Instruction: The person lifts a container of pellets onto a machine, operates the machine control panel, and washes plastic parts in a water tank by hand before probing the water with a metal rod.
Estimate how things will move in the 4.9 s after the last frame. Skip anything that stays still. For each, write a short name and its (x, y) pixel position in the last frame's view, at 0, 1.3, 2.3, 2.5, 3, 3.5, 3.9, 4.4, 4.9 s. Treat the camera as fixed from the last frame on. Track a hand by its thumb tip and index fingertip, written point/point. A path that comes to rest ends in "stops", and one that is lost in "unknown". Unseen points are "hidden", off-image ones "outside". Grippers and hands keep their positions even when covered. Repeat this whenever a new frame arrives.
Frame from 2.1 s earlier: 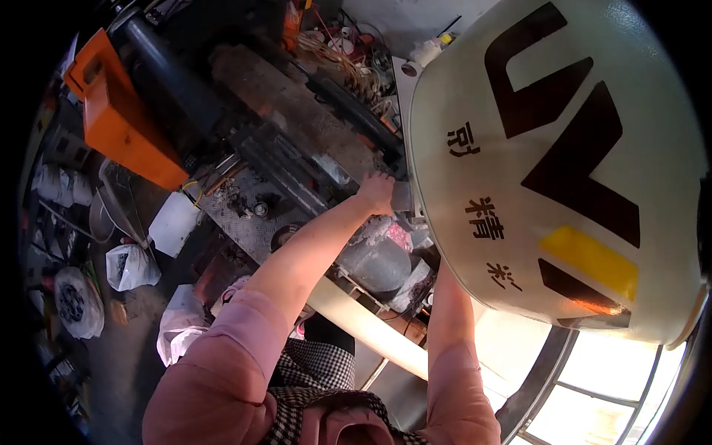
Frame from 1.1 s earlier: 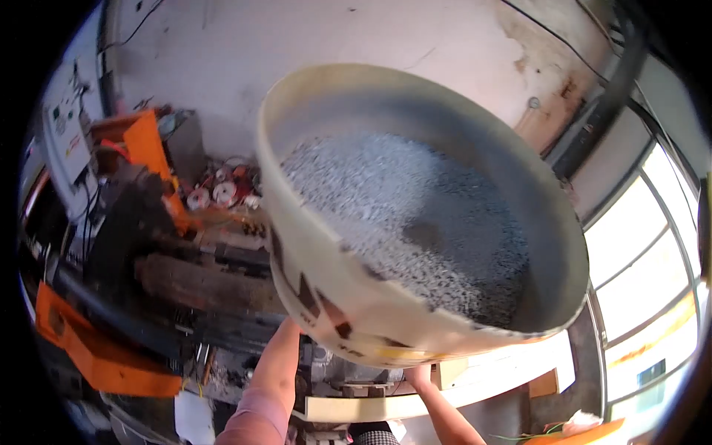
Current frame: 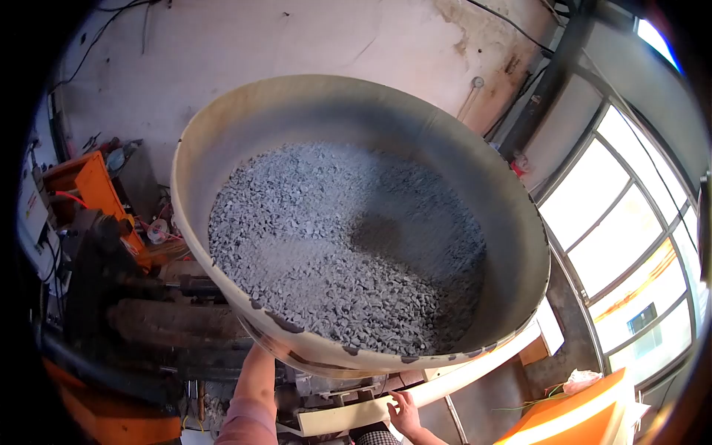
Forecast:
left hand: (292, 312)/(293, 325) outside unknown
right hand: (390, 405)/(393, 394) (328, 434)/(321, 412) (329, 434)/(322, 411) (329, 433)/(324, 410) outside unknown

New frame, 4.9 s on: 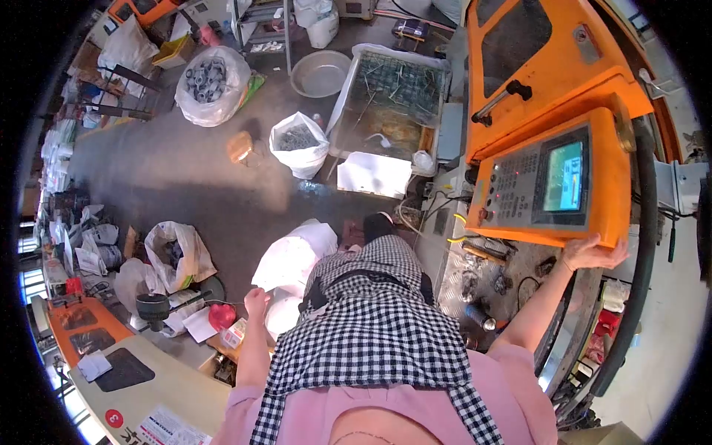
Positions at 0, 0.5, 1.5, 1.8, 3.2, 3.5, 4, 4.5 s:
left hand: (263, 290)/(264, 290) (293, 222)/(292, 222) (327, 153)/(326, 151) (308, 154)/(307, 150) (364, 133)/(362, 130) (372, 133)/(371, 134) (375, 124)/(375, 128) (380, 134)/(379, 134)
right hand: (599, 233)/(622, 237) (598, 241)/(618, 242) (448, 208)/(462, 206) (386, 147)/(390, 144) (397, 148)/(398, 151) (383, 135)/(381, 135) (394, 140)/(396, 142) (381, 123)/(378, 125)

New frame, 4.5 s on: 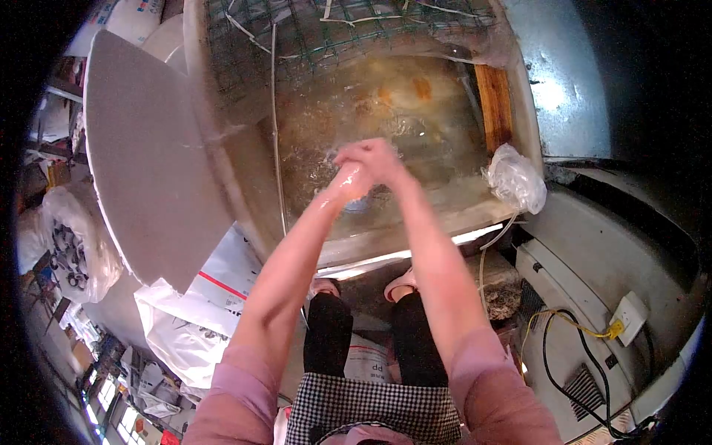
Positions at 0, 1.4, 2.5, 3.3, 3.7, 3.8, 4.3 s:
blue-gray molded plastic fitting: (356, 205) (356, 205) (356, 205) (356, 205) (332, 182) (342, 181) (361, 172)
left hand: (365, 171)/(363, 173) (367, 137)/(362, 124) (403, 141)/(384, 125) (339, 165)/(325, 158) (339, 205)/(339, 185) (344, 209)/(347, 187) (361, 206)/(358, 192)
right hand: (349, 151)/(341, 161) (377, 155)/(381, 133) (362, 120)/(367, 106) (387, 146)/(391, 140) (353, 154)/(357, 163) (351, 154)/(348, 167) (373, 170)/(377, 167)

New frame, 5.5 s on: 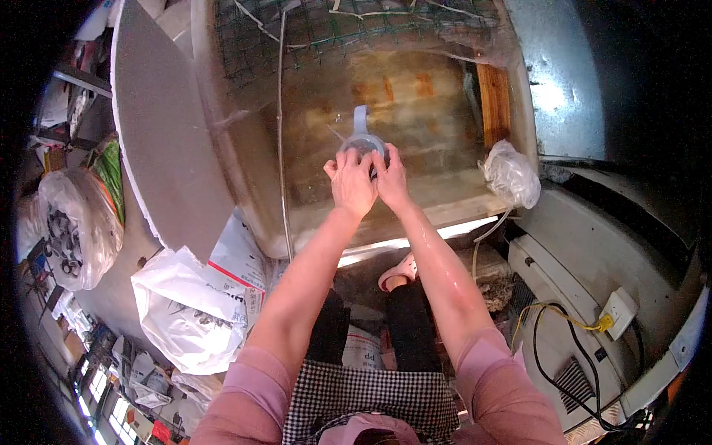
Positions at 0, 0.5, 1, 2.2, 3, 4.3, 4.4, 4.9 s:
blue-gray molded plastic fitting: (364, 151) (371, 150) (336, 132) (310, 73) hidden hidden hidden hidden
long thin metal rod: (280, 150) (280, 150) (284, 155) (273, 215) (294, 186) (306, 154) (299, 163) (264, 235)
thin gray plastic sprue: (336, 133) (368, 153) (382, 131) (413, 225) (426, 217) (410, 194) (410, 201) (398, 216)
left hand: (374, 174)/(372, 158) (374, 188)/(368, 158) (295, 228)/(287, 223) (284, 335)/(278, 334) (296, 297)/(291, 294) (310, 206)/(302, 204) (300, 236)/(292, 233) (275, 355)/(272, 356)
right hand: (376, 154)/(384, 146) (389, 150)/(398, 142) (341, 126)/(359, 118) (419, 195)/(419, 185) (432, 187)/(431, 181) (431, 170)/(428, 170) (432, 176)/(429, 175) (431, 201)/(428, 199)

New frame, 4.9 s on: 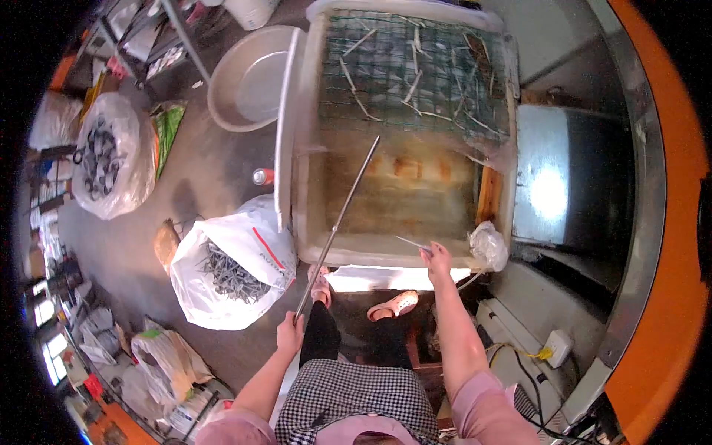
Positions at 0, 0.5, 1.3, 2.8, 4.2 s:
long thin metal rod: (335, 230) (325, 204) hidden hidden hidden
left hand: (302, 317)/(297, 318) (323, 292)/(319, 282) (189, 353)/(191, 353) (160, 417)/(164, 417) (132, 368)/(134, 368)
right hand: (434, 242)/(432, 242) (421, 251)/(423, 248) (244, 280)/(244, 258) (88, 302)/(91, 296) (103, 264)/(104, 262)

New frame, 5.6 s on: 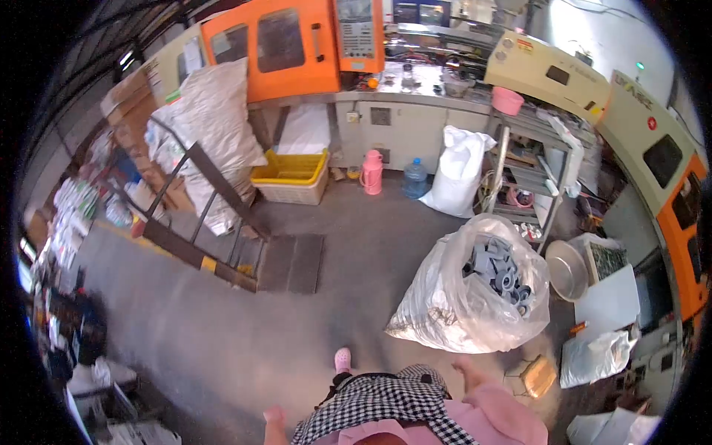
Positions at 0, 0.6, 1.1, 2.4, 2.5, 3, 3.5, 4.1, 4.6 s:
left hand: (282, 410)/(283, 412) (282, 298)/(283, 300) (270, 317)/(268, 317) (375, 313)/(372, 310) (373, 316)/(371, 312) (375, 319)/(373, 316) (375, 315)/(374, 312) (433, 377)/(432, 375) (458, 405)/(456, 404)
right hand: (450, 365)/(456, 367) (414, 429)/(418, 429) (408, 412)/(411, 411) outside outside (294, 444)/(290, 444) outside outside outside

